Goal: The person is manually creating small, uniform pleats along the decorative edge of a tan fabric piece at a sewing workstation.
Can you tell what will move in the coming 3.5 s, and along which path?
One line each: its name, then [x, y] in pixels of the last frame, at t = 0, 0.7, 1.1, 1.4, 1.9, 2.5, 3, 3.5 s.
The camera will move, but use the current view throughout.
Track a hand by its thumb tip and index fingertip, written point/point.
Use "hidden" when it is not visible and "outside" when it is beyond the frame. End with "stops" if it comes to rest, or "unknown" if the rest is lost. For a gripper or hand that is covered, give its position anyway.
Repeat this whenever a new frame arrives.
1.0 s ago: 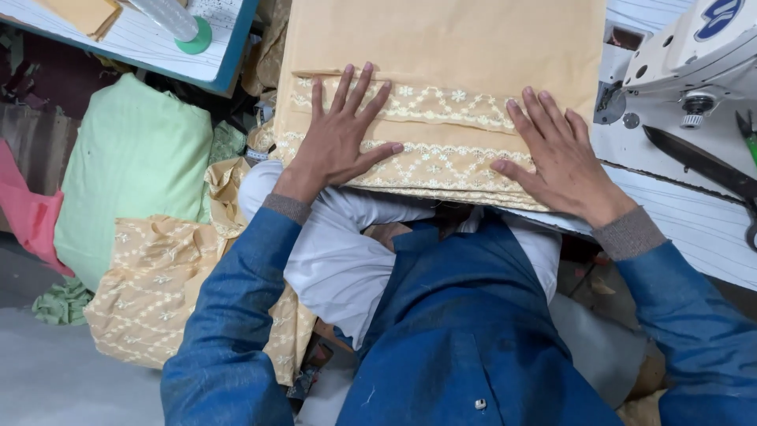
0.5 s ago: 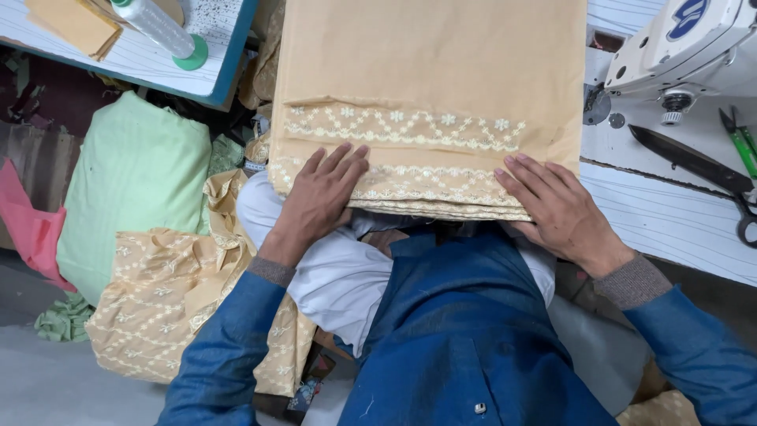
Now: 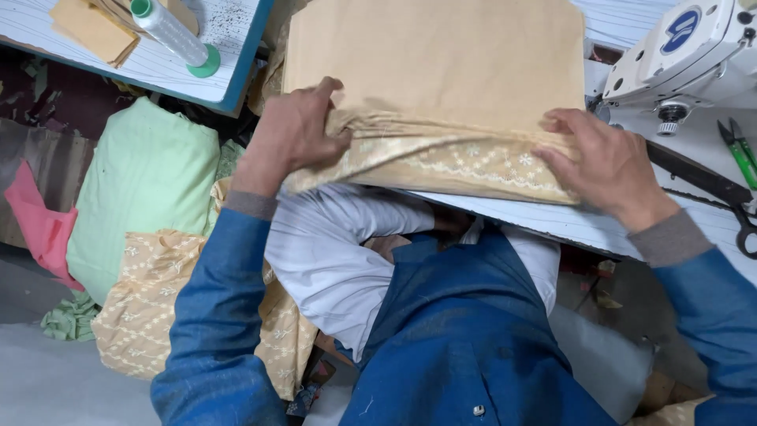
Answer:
stack of tan fabric pieces with embroidered border: [435, 95] [429, 82] [432, 94] [428, 93] [430, 91] [428, 81] [434, 127] [436, 125]
left hand: [356, 139]/[353, 101] [355, 159]/[339, 112] [365, 181]/[373, 148] [380, 146]/[357, 89] [347, 156]/[336, 142] [357, 195]/[369, 128] [329, 188]/[353, 173] [387, 207]/[388, 136]
right hand: [539, 160]/[539, 137] [493, 198]/[496, 156] [485, 192]/[492, 151] [481, 191]/[505, 119] [518, 181]/[525, 158] [480, 192]/[488, 119] [530, 197]/[523, 186] [514, 196]/[513, 134]

